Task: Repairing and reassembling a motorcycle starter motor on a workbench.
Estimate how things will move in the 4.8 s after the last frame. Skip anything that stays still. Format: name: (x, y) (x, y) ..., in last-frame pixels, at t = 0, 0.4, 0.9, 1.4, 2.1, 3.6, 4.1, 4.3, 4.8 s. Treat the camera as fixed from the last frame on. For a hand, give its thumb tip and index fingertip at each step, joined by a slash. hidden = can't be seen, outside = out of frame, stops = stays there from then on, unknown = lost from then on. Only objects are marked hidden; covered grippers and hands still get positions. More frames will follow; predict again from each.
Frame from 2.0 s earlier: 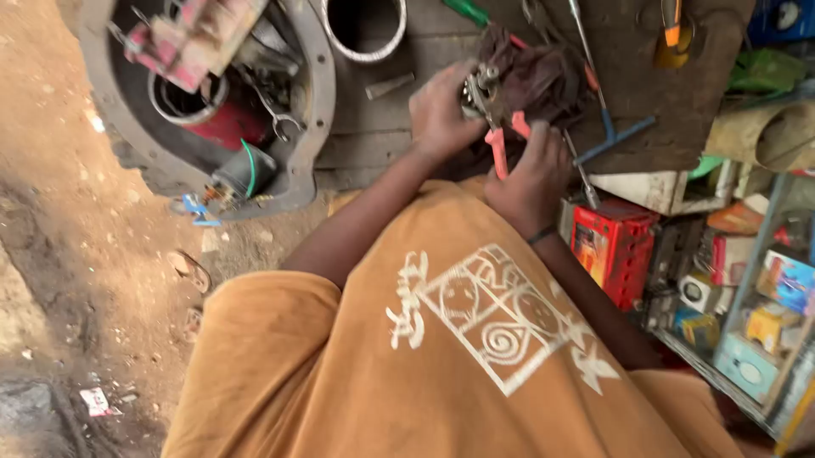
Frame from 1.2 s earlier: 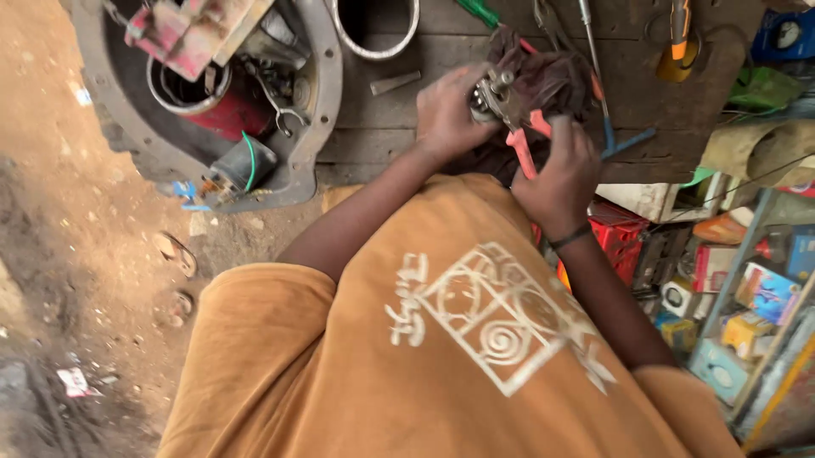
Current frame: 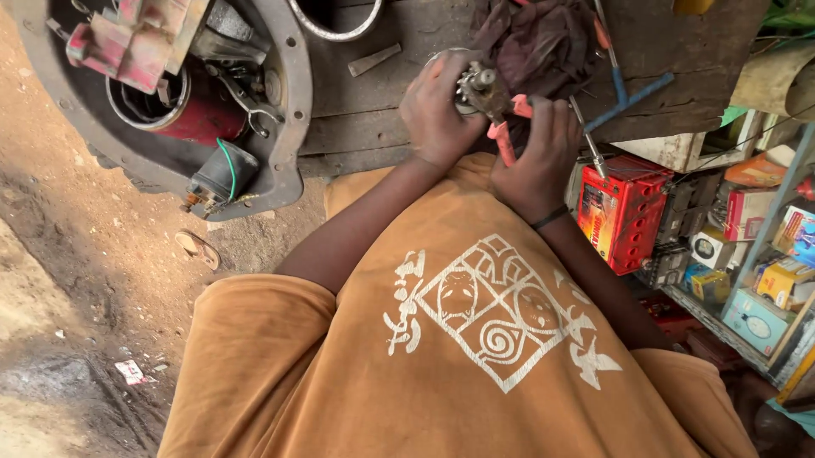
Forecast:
red-handled pliers: (502, 112) (504, 108) (505, 108) (506, 107) (509, 107) (499, 104) (504, 100) (503, 102) (517, 103)
starter pinion drive gear: (471, 88) (472, 84) (472, 85) (476, 83) (481, 80) (469, 77) (479, 69) (480, 70) (492, 73)
starter motor armature with shaft: (485, 78) (492, 69) (494, 71) (497, 69) (501, 71) (479, 65) (488, 56) (488, 59) (504, 60)
left hand: (485, 94)/(476, 57) (484, 90)/(469, 52) (483, 107)/(466, 53) (478, 103)/(461, 51) (489, 101)/(482, 50) (479, 102)/(488, 39) (495, 70)/(479, 52) (492, 71)/(480, 55) (501, 78)/(489, 60)
right hand: (501, 126)/(524, 103) (506, 132)/(524, 99) (504, 134)/(523, 98) (503, 126)/(524, 99) (511, 133)/(531, 105) (498, 121)/(524, 104) (505, 124)/(533, 100) (506, 127)/(531, 103) (515, 122)/(545, 93)

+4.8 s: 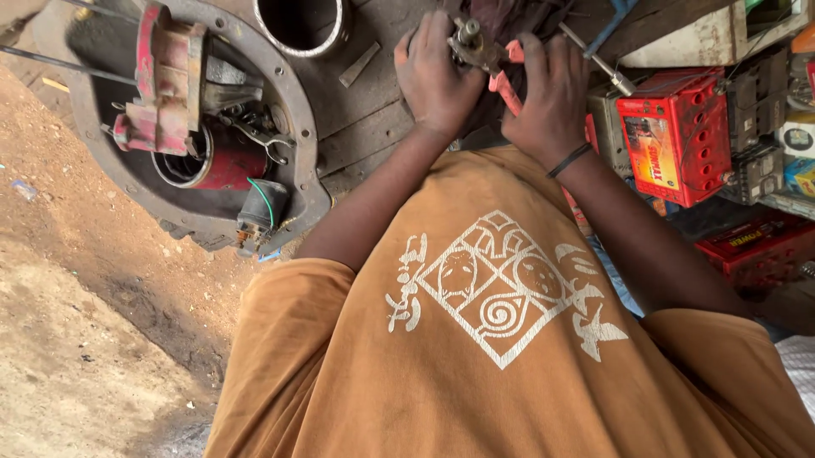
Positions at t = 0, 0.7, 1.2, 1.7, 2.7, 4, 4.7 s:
red-handled pliers: (499, 64) (506, 61) (507, 62) (506, 55) (500, 54) (478, 65) (481, 64)
starter pinion drive gear: (463, 45) (472, 41) (474, 35) (461, 37) (450, 42) hidden (432, 47)
starter motor armature with shaft: (471, 28) (481, 26) (484, 17) (469, 11) hidden hidden hidden
left hand: (475, 46)/(455, 33) (482, 49)/(455, 9) (483, 42)/(459, 7) (482, 68)/(475, 12) (472, 63)/(456, 27) unknown
right hand: (505, 83)/(523, 44) (521, 98)/(535, 36) (513, 87)/(532, 57) (511, 82)/(525, 54) (505, 74)/(527, 46) (507, 94)/(508, 56) (499, 95)/(515, 42)

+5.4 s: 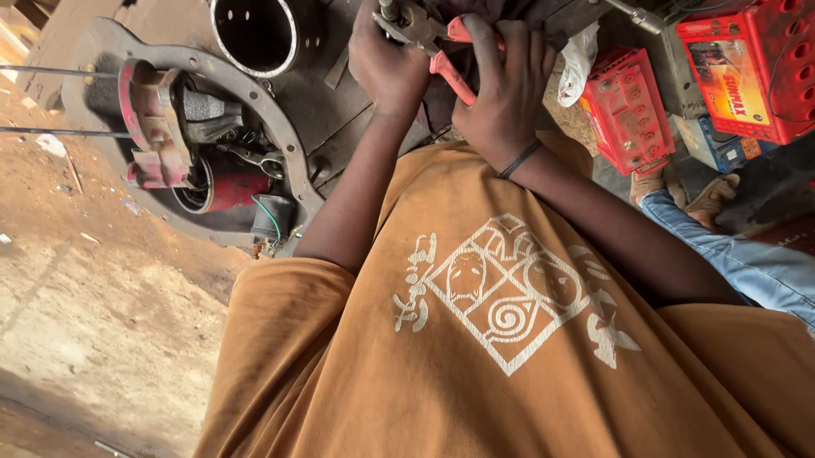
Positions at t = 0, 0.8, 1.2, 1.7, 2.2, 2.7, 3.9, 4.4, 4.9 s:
red-handled pliers: (443, 43) (433, 49) (439, 43) (449, 32) (450, 39) (439, 28) (421, 63) (408, 67) (403, 76)
starter pinion drive gear: (396, 25) (396, 34) (397, 26) (401, 15) (409, 54) (405, 40) (375, 83) stops
round metal bearing plate: hidden hidden hidden hidden (421, 76) hidden (382, 84) stops
starter motor armature with shaft: (387, 6) (388, 17) (387, 5) outside (394, 27) (402, 8) hidden hidden hidden
left hand: (413, 13)/(397, 5) (427, 47)/(400, 19) (414, 22)/(391, 10) (426, 16)/outside (433, 78)/(424, 17) (435, 44)/(378, 6) (354, 42)/(368, 54) (350, 52)/(364, 60) (354, 60)/(372, 63)
right hand: (473, 76)/(470, 23) (466, 86)/(459, 24) (461, 77)/(464, 28) (469, 58)/(474, 3) (476, 50)/(470, 14) (471, 47)/(460, 12) (462, 81)/(429, 30) (434, 81)/(416, 36) (420, 88)/(401, 42)

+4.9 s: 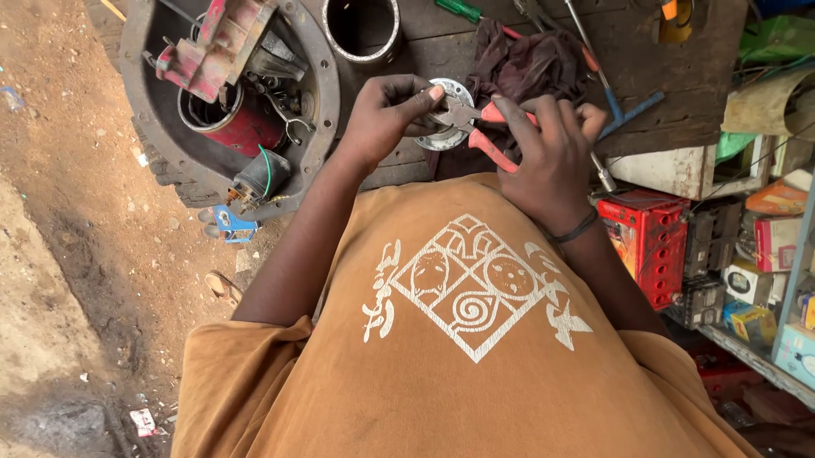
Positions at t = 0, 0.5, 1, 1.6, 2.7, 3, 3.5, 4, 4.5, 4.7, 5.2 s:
red-handled pliers: (479, 123) (483, 115) (479, 122) (482, 119) (495, 79) (462, 77) (465, 86) (469, 83) (468, 82) (480, 84) (492, 88)
starter pinion drive gear: (439, 113) (434, 108) (433, 111) (439, 108) (436, 107) (433, 113) (439, 115) (445, 117) (444, 115) (454, 115) (456, 116)
starter motor armature with shaft: hidden (433, 100) (432, 105) (438, 101) (433, 95) (437, 100) (442, 109) (446, 117) (449, 114) (460, 114) (466, 115)
left hand: (437, 88)/(441, 98) (423, 83)/(438, 96) (412, 81)/(433, 100) (418, 78)/(437, 92) (422, 81)/(439, 96) (431, 96)/(440, 99) (438, 118)/(445, 118) (291, 91)/(276, 78) (450, 153)/(432, 76) (449, 143)/(449, 79) (458, 142)/(450, 84)
right hand: (482, 139)/(496, 100) (492, 135)/(505, 99) (487, 142)/(501, 107) (481, 137)/(485, 120) (469, 125)/(478, 88) (440, 129)/(446, 84) (438, 136)/(445, 104) (436, 138)/(448, 104) (438, 135)/(452, 96) (441, 136)/(457, 96) (455, 131)/(470, 105)

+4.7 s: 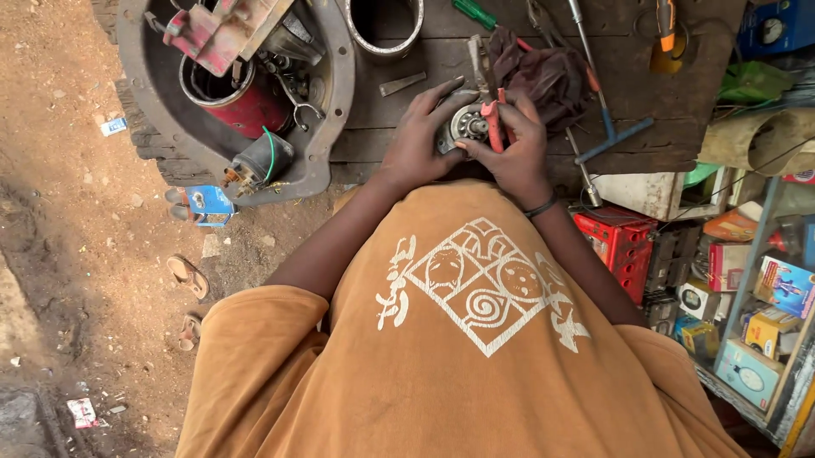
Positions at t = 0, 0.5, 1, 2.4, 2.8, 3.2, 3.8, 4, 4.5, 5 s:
red-handled pliers: (490, 100) (501, 105) (544, 96) (522, 82) (554, 87) stops
starter pinion drive gear: (471, 126) (473, 127) (478, 131) (472, 134) (461, 124) (458, 121) (496, 101) (536, 91) (289, 121) (348, 136)
round metal bearing plate: (462, 127) (465, 122) (464, 126) (472, 127) (463, 118) (459, 114) (448, 93) (463, 93) (460, 85) (472, 117)
starter motor armature with shaft: (478, 126) (483, 127) (495, 132) (481, 136) (460, 127) (452, 123) (444, 98) (459, 89) (448, 77) (470, 113)
left hand: (462, 153)/(470, 92) (471, 153)/(469, 97) (473, 159)/(474, 104) (467, 159)/(473, 111) (465, 149)/(460, 102) (472, 142)/(446, 104) (527, 129)/(510, 85) (566, 131)/(555, 86) (343, 143)/(332, 89) (370, 151)/(345, 112)
right hand: (458, 145)/(477, 108) (472, 141)/(489, 118) (503, 140)/(514, 119) (513, 117)/(527, 88) (450, 145)/(459, 97) (442, 130)/(455, 95) (435, 111)/(472, 74) (446, 124)/(479, 75) (450, 140)/(492, 89) (456, 146)/(484, 103)

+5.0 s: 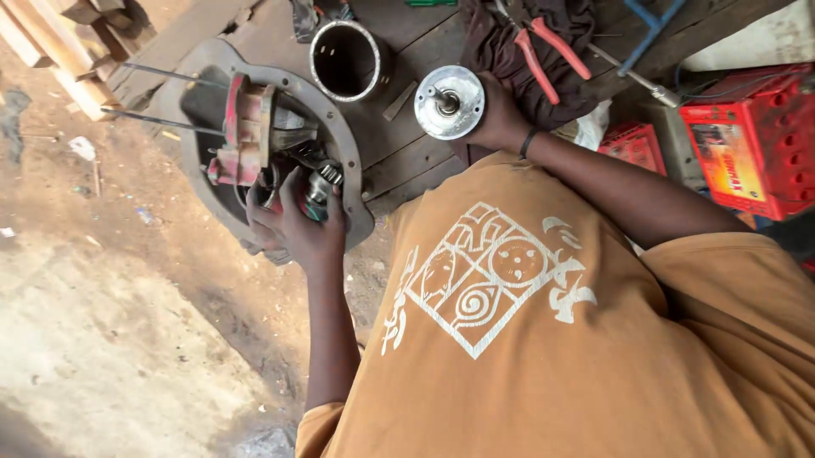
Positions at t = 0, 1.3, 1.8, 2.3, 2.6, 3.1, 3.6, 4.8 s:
round metal bearing plate: (450, 103) (440, 105) (443, 102) (442, 100) (411, 78) (294, 180) (299, 166) (253, 173)
starter motor armature with shaft: (444, 100) (429, 104) (430, 100) (432, 98) (436, 100) (443, 103) (445, 99) (262, 225)
left hand: (341, 191)/(304, 171) (461, 131)/(401, 59) (464, 129)/(404, 56) (461, 130)/(393, 43) (441, 107)/(348, 33) (333, 178)/(250, 162) (326, 178)/(274, 166) (251, 330)/(252, 278)
right hand: (448, 137)/(454, 84) (445, 134)/(443, 92) (447, 132)/(446, 89) (445, 134)/(443, 87) (443, 135)/(442, 96) (435, 134)/(437, 85) (434, 133)/(438, 86) (285, 246)/(242, 211)

